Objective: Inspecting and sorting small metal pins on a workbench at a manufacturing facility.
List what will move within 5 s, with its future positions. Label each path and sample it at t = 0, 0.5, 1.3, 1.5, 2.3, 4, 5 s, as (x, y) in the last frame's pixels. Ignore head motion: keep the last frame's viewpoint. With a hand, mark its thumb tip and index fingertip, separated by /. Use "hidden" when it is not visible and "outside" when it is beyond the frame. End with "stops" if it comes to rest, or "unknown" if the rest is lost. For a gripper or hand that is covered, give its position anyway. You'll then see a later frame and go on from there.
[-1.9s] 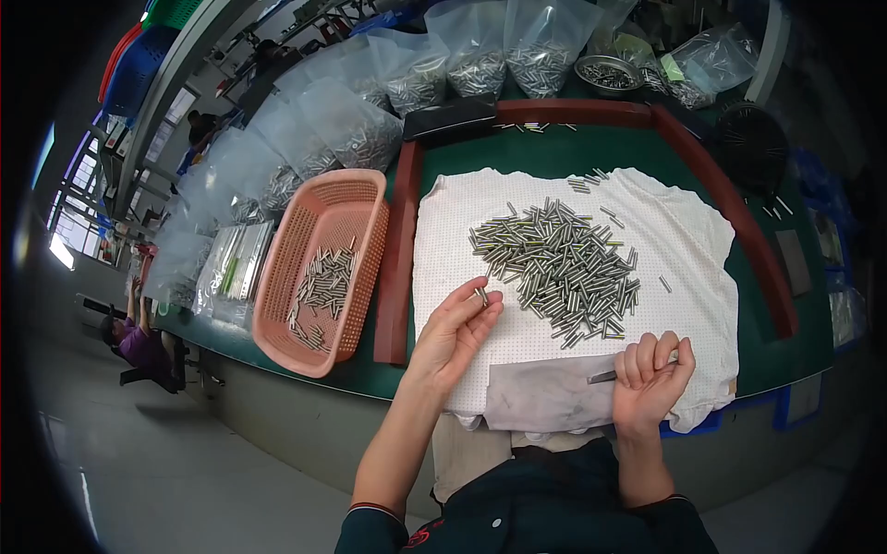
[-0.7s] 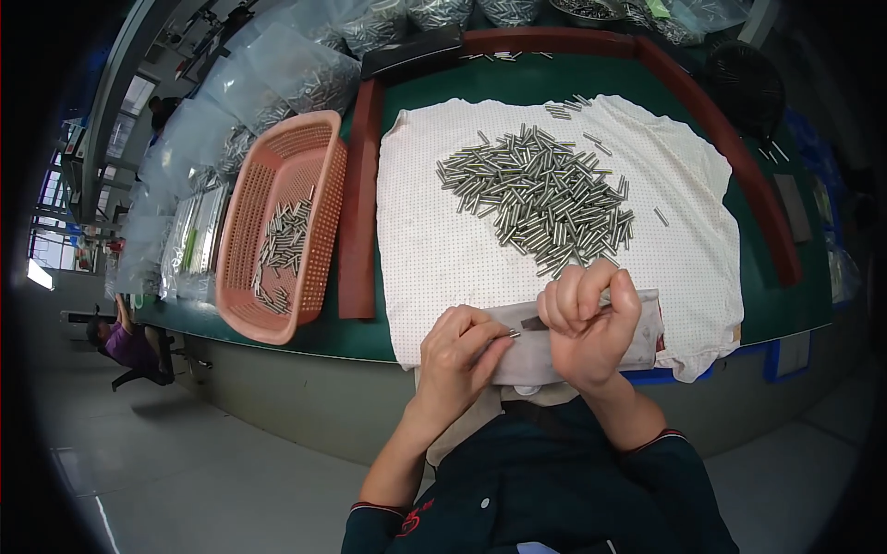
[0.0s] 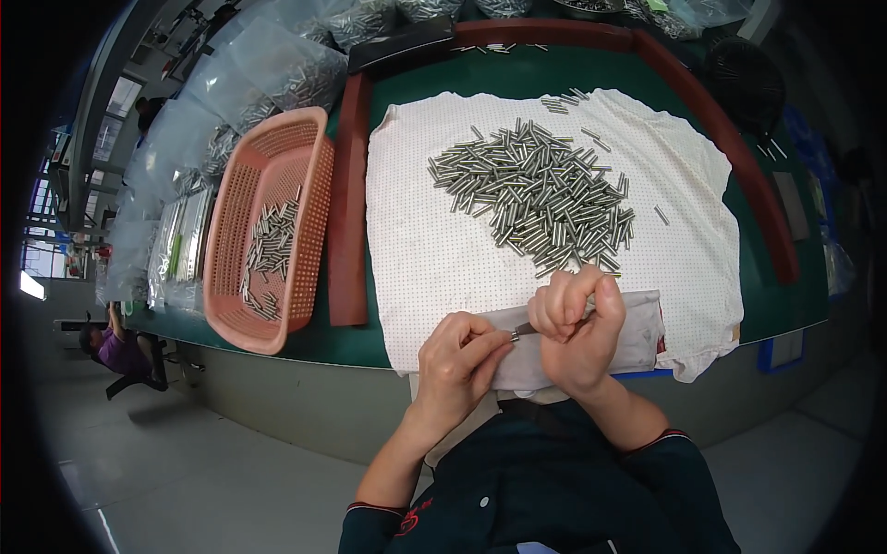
slim metal scraper tool: (527, 328) (565, 326) (611, 323) (610, 323) (610, 323) (609, 326) hidden
small bunch of metal pins: (513, 337) (507, 330) (497, 319) (463, 305) hidden hidden hidden
small bunch of metal pins: hidden hidden hidden hidden hidden (471, 223) (447, 236)
left hand: (497, 349)/(499, 337) (498, 346)/(501, 335) (487, 331)/(486, 317) (453, 316)/(458, 300) (350, 271)/(342, 273) (464, 236)/(464, 225) (433, 241)/(433, 237)
right hand: (605, 274)/(572, 317) (550, 315)/(534, 346) (693, 275)/(673, 314) (693, 273)/(672, 311) (693, 277)/(672, 312) (687, 278)/(667, 314) unknown

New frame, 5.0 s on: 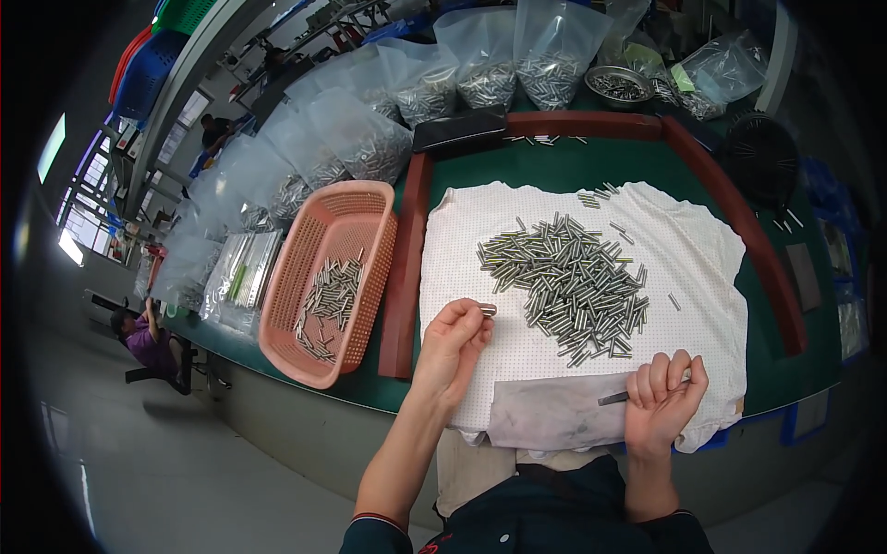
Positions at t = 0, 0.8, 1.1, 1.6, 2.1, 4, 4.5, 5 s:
slim metal scraper tool: hidden (551, 397) (547, 396) (571, 393) (593, 390) hidden hidden (612, 397)
small bunch of metal pins: (486, 310) (531, 398) (530, 398) (532, 400) (532, 396) hidden hidden hidden
left hand: (474, 314)/(474, 310) (518, 406)/(519, 397) (518, 405)/(517, 397) (518, 409)/(518, 401) (520, 403)/(518, 397) (489, 318)/(490, 310) (485, 319)/(487, 310) (493, 315)/(496, 305)

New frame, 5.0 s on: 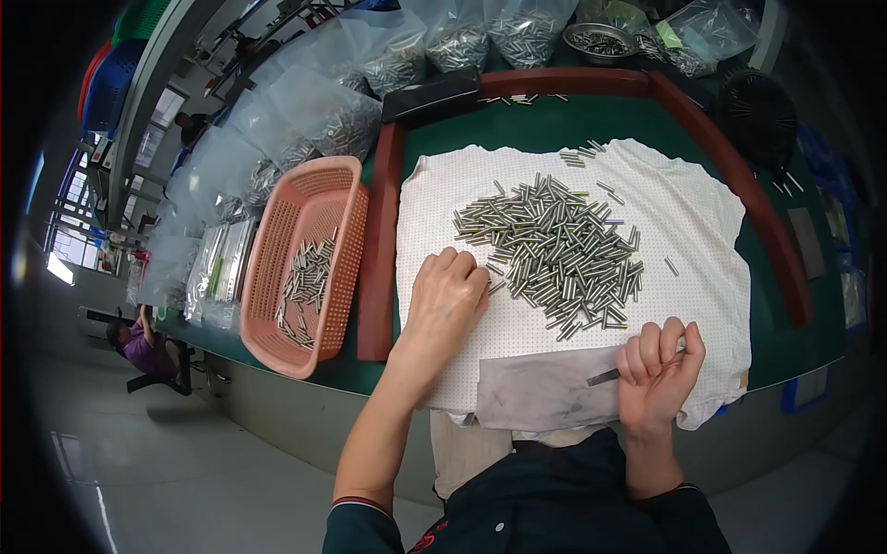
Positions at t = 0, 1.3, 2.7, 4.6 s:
left hand: (476, 289)/(479, 279) (428, 296)/(430, 280) (491, 276)/(492, 263) (435, 266)/(442, 266)

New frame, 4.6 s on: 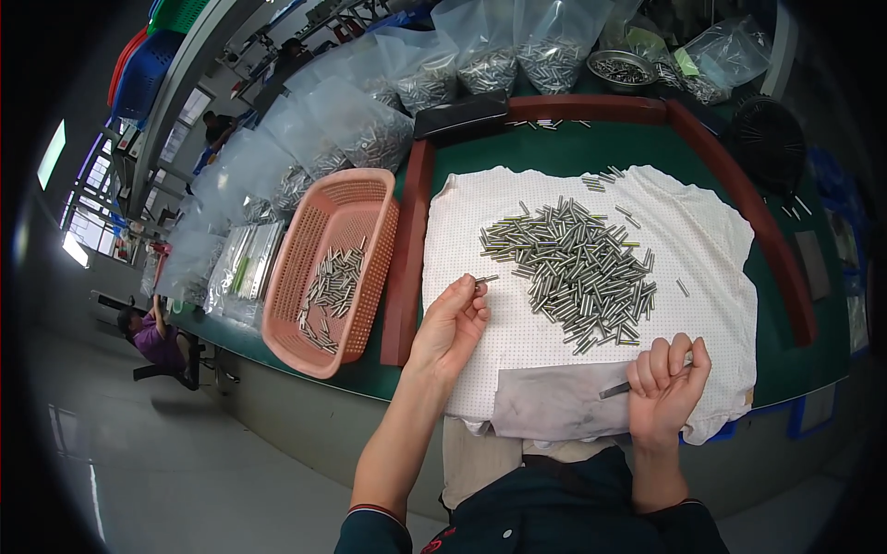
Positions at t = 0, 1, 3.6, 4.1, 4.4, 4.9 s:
small bunch of metal pins: (485, 280) (377, 323) hidden hidden hidden hidden
small bunch of metal pins: hidden hidden (505, 290) (488, 288) (488, 286) (529, 379)
left hand: (462, 280)/(469, 280) (355, 325)/(354, 323) (500, 297)/(504, 280) (472, 284)/(480, 280) (471, 284)/(478, 283) (521, 385)/(519, 377)

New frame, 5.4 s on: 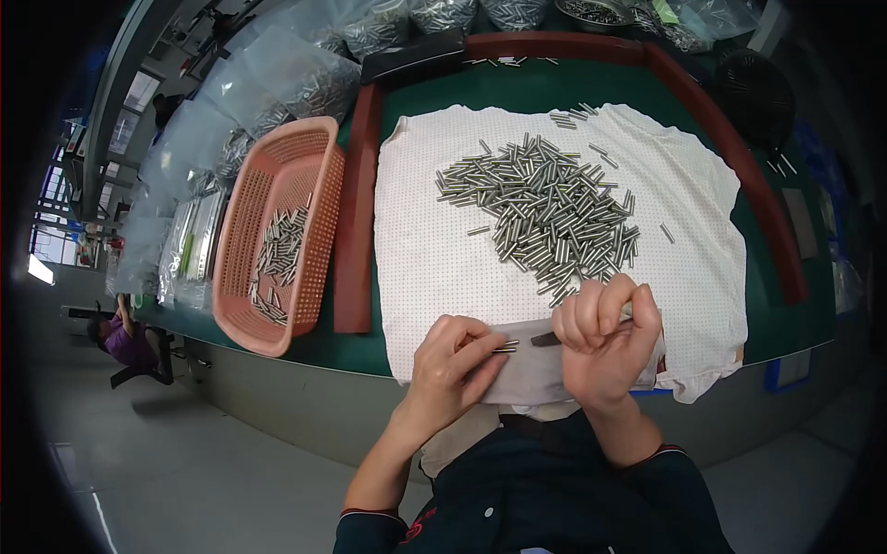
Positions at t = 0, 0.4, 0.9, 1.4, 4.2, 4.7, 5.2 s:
slim metal scraper tool: (549, 339) (528, 339) (523, 337) (521, 346) (602, 344) stops
left hand: (493, 358)/(497, 345) (495, 357)/(496, 345) (497, 359)/(497, 348) (498, 358)/(496, 348) (460, 236)/(460, 224) (465, 233)/(466, 226) (439, 230)/(445, 227)
right hand: (639, 285)/(607, 329) (610, 297)/(573, 331) (620, 309)/(573, 345) (592, 316)/(560, 352) (684, 291)/(664, 330) unknown

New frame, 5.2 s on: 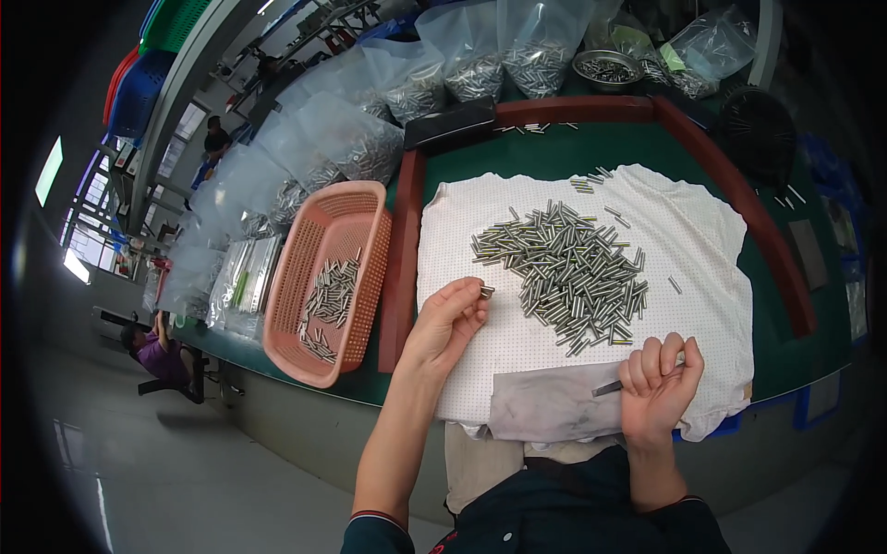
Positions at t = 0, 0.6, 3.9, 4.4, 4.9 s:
small bunch of metal pins: (486, 292) (467, 291) hidden hidden hidden
small bunch of metal pins: hidden hidden (475, 280) (431, 293) hidden
left hand: (474, 289)/(479, 286) (450, 290)/(458, 296) (461, 275)/(469, 271) (412, 298)/(409, 293) (446, 275)/(449, 262)

